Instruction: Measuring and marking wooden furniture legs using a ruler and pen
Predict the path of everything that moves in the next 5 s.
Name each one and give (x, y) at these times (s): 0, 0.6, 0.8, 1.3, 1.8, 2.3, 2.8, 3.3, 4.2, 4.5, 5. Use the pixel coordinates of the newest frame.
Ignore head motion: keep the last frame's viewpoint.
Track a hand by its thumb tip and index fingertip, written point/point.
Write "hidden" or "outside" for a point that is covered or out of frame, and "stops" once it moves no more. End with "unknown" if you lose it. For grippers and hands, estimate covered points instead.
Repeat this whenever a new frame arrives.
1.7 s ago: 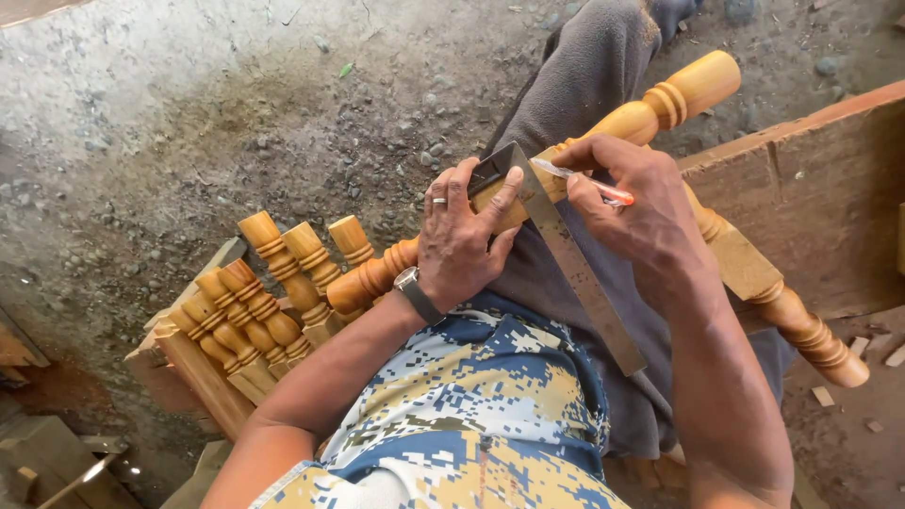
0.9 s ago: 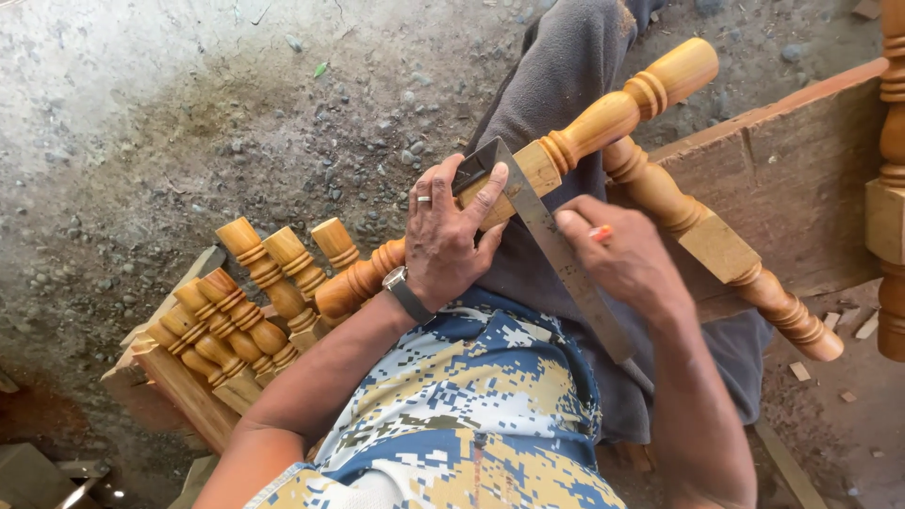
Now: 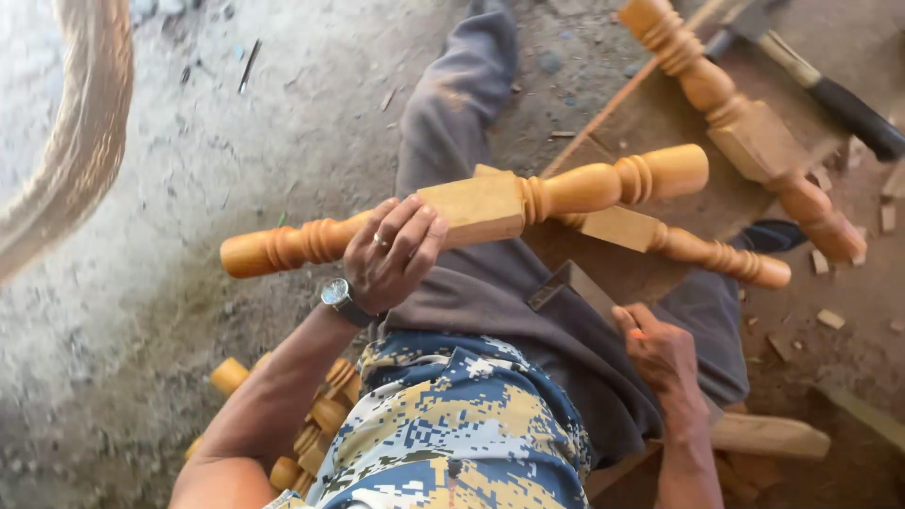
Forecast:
turned wooden leg: (471, 211) (551, 198) (534, 195) (541, 200) (524, 201) (513, 183) (501, 184) (509, 178) (506, 165) (506, 165) (486, 171)
metal try square: (597, 297) (605, 272) (626, 288) (608, 287) (674, 307) (680, 276) (543, 200) (520, 210) (512, 203) (508, 213) (515, 219)
clear pen with orange end: (636, 334) (618, 292) (638, 310) (605, 294) (692, 346) (693, 343) (572, 245) (557, 256) (545, 258) (616, 251) (550, 177)
left hand: (443, 226)/(448, 215) (520, 231)/(519, 168) (503, 206)/(505, 180) (499, 193)/(534, 229) (506, 241)/(495, 203) (501, 227)/(485, 159) (511, 214)/(456, 118) (500, 213)/(496, 146) (495, 205)/(497, 140) (486, 202)/(493, 142) (480, 198)/(482, 142)
right hand: (622, 313)/(626, 318) (609, 275)/(619, 286) (631, 290)/(645, 303) (596, 277)/(610, 279) (693, 315)/(694, 328) (683, 312)/(678, 306) (561, 222)/(553, 212) (549, 238)/(540, 223) (552, 238)/(543, 215) (626, 224)/(615, 211) (541, 174)/(540, 161)

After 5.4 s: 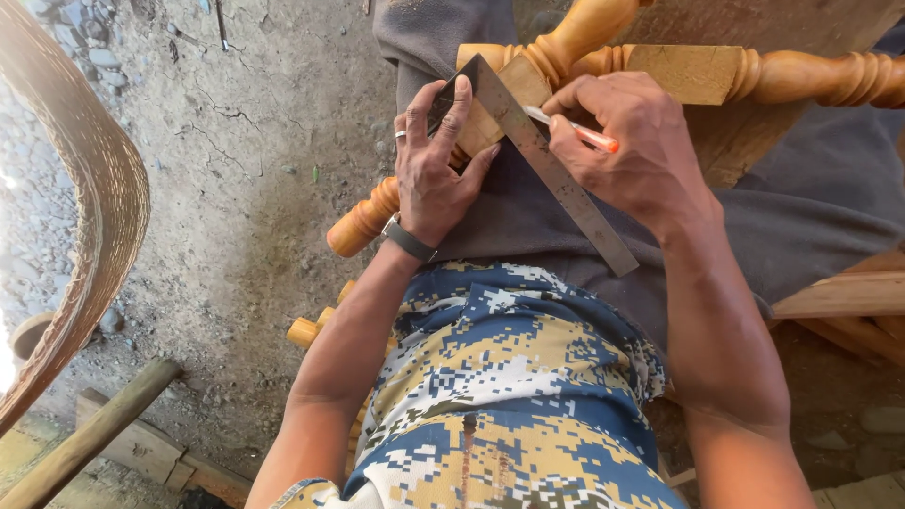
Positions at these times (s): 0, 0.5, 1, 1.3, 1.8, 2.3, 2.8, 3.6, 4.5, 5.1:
turned wooden leg: (495, 110) (494, 117) (549, 129) (723, 130) hidden (793, 15) (834, 28) outside outside (800, 28)
turned wooden leg: (683, 73) (683, 73) (683, 73) (683, 73) (683, 73) (683, 73) (663, 102) (709, 120) (734, 93) (749, 114)
metal try square: (537, 148) (539, 126) (701, 236) (685, 244) (715, 186) stops
clear pen with orange end: (573, 130) (590, 181) (734, 265) (701, 267) outside (830, 251) (839, 192) (872, 230) (900, 178) outside
left hand: (492, 147)/(468, 86) (501, 157)/(424, 78) (503, 172)/(504, 131) (633, 203)/(670, 110) outside (706, 73)/outside (714, 69)/outside (519, 91)/(533, 25) (501, 62)/outside outside
right hand: (559, 127)/(552, 114) (571, 153)/(565, 145) (723, 249)/(719, 229) (702, 253)/(697, 235) outside (833, 230)/(870, 205) (835, 189)/(878, 145) outside outside outside

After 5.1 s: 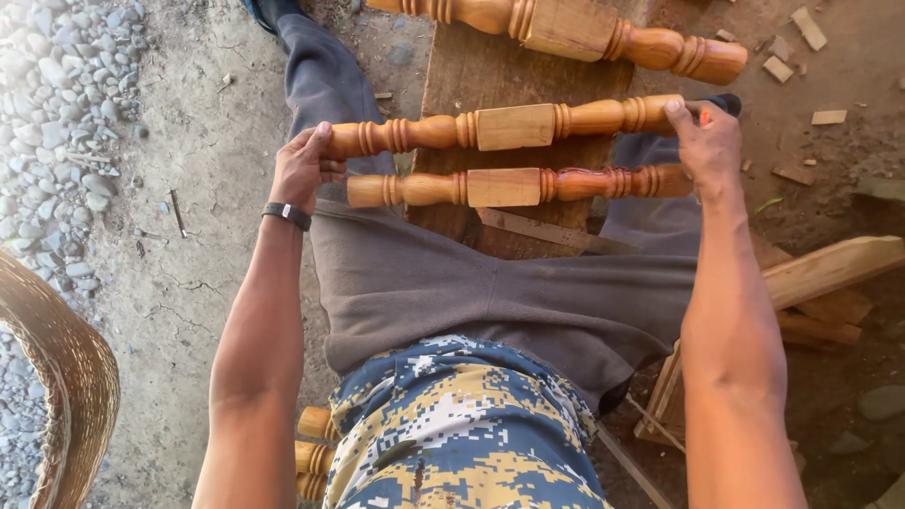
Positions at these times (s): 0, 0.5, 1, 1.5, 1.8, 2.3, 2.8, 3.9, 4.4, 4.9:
turned wooden leg: (515, 127) (515, 140) (510, 131) (504, 135) (505, 135) (504, 134) (497, 134) (510, 115) (491, 74) (640, 80)
clear pen with orange end: (703, 124) (707, 140) (709, 136) (702, 134) (700, 136) (698, 139) (693, 145) (534, 254) (534, 94) (723, 142)
left hand: (324, 127)/(336, 132) (327, 158)/(324, 128) (319, 143)/(323, 125) (311, 133)/(330, 154) (311, 133)/(329, 157) (315, 136)/(332, 151) (306, 144)/(324, 141) (341, 139)/(326, 121) (288, 41)/(267, 27) (526, 161)/(540, 93)
right hand: (672, 106)/(676, 112) (673, 129)/(688, 132) (674, 115)/(685, 105) (672, 107)/(670, 124) (670, 110)/(668, 128) (665, 120)/(666, 126) (665, 136)/(671, 122) (515, 243)/(516, 230) (517, 82)/(524, 40) (701, 102)/(742, 22)

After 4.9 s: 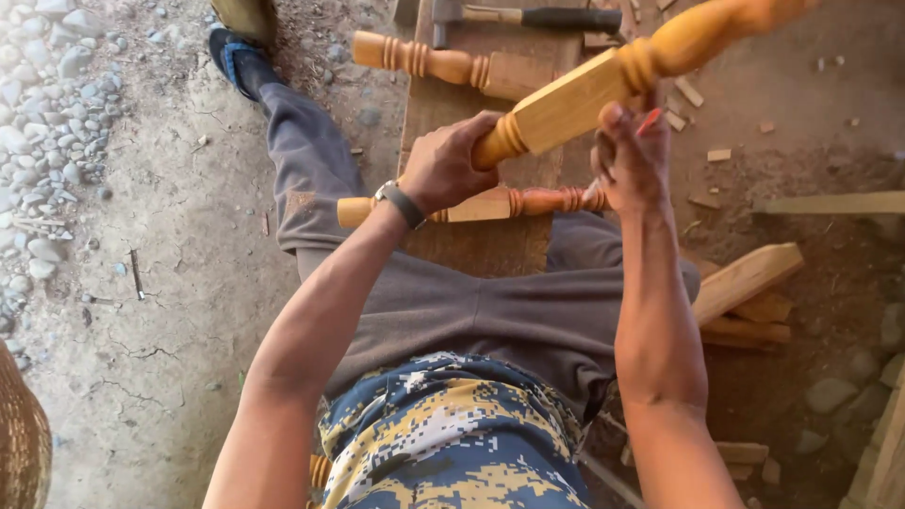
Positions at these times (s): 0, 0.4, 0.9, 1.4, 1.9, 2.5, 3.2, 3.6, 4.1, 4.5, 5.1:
turned wooden leg: (568, 103) (488, 165) (476, 174) stops
clear pen with orange end: (633, 139) (675, 189) (658, 191) (655, 193) (651, 197) (653, 202) (647, 203) (645, 203) (677, 208) (692, 269) (683, 244)
left hand: (494, 179)/(498, 125) (425, 195)/(434, 172) (423, 194)/(426, 162) (423, 190)/(421, 163) (417, 189)/(421, 162) (475, 234)/(470, 136) (470, 225)/(469, 139) (469, 223)/(470, 139) (467, 221)/(471, 140) (467, 220)/(478, 146) (470, 224)/(481, 146)
right hand: (611, 109)/(628, 61) (662, 149)/(663, 142) (625, 165)/(632, 153) (625, 163)/(633, 156) (626, 164)/(633, 163) (636, 156)/(632, 163) (639, 157)/(630, 161) (639, 157)/(630, 161) (694, 165)/(680, 162) (713, 249)/(714, 242) (709, 230)/(694, 226)

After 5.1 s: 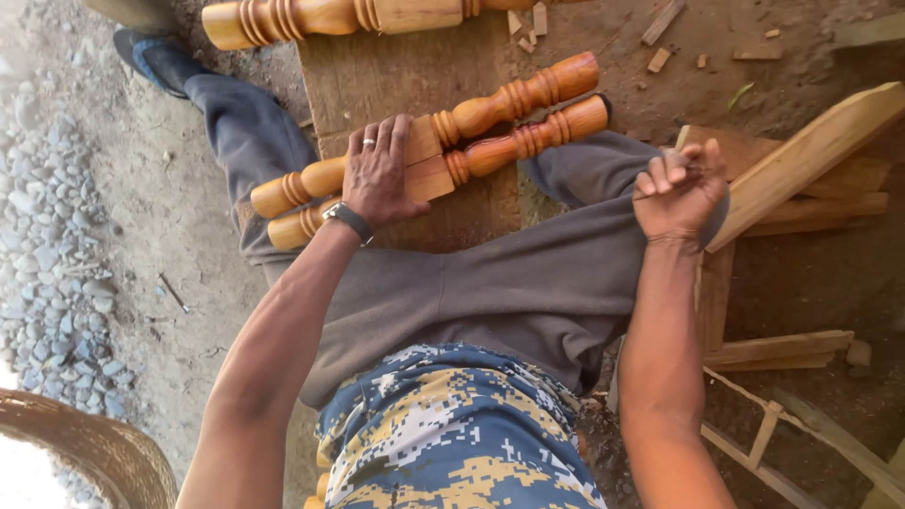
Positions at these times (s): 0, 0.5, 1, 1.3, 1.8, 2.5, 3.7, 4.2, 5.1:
turned wooden leg: (407, 143) (420, 123) (443, 71) (470, 140) (455, 189) (443, 114) (417, 150) (421, 150) (396, 171)
turned wooden leg: (421, 181) (445, 161) (508, 99) (540, 138) (513, 202) (514, 118) (486, 150) (481, 144) (451, 159)
clear pen with orange end: (686, 173) (626, 172) (591, 107) (594, 100) (599, 89) (605, 74) (583, 123) (577, 113) (545, 131)
left hand: (424, 207)/(405, 115) (453, 190)/(410, 90) (543, 145)/(396, 48) (429, 185)/(382, 133) (458, 211)/(400, 112) (381, 70)/(379, 4) (340, 103)/(356, 46) (313, 109)/(355, 52) (424, 152)/(373, 70)
right hand: (722, 145)/(696, 149) (613, 142)/(598, 140) (584, 85)/(521, 91) (602, 67)/(572, 59) (607, 35)/(564, 21) (582, 78)/(546, 54) (531, 132)/(536, 53) (522, 130)/(528, 55) (484, 134)/(483, 72)

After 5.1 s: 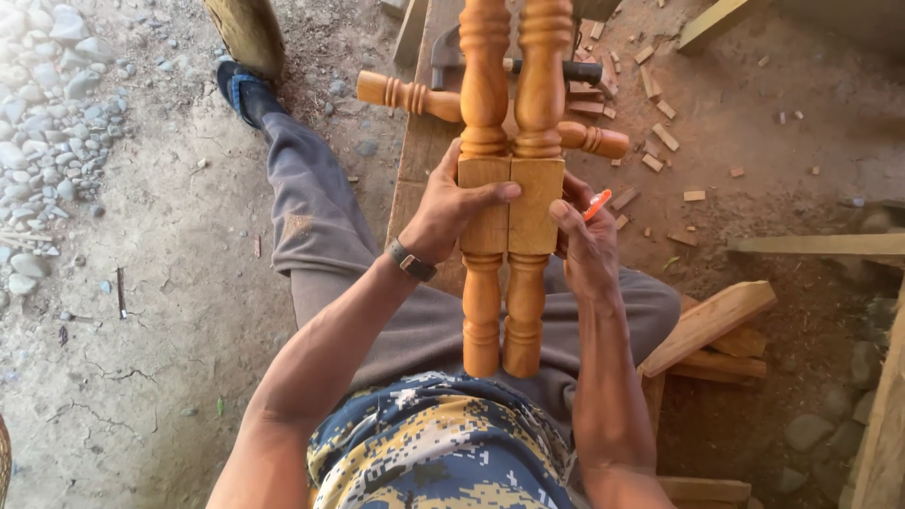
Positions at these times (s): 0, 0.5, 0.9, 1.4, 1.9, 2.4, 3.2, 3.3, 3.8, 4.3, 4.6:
turned wooden leg: (484, 206) (481, 248) (478, 245) (475, 237) stops
turned wooden leg: (534, 206) (519, 252) (515, 248) (511, 242) (509, 237) stops
clear pen with orange end: (593, 211) (559, 250) (619, 255) (559, 250) (547, 243) (554, 238) (541, 231) (538, 231) (523, 232) (518, 237) (526, 236)
left hand: (528, 192)/(498, 139) (508, 235)/(488, 215) (507, 233)/(483, 214) (504, 225)/(481, 208) (505, 223)/(483, 206) (493, 223)/(478, 205) (492, 218)/(479, 204) (481, 199)/(481, 203) (470, 187)/(482, 204) stops
right hand: (556, 199)/(556, 167) (529, 243)/(525, 243) (619, 218)/(583, 216) (522, 241)/(526, 232) (519, 236)/(519, 232) (523, 233)/(528, 230) (513, 222)/(517, 217) (509, 223)/(512, 218) (492, 227)/(498, 226) (487, 234)/(492, 230) (493, 230)/(501, 229)

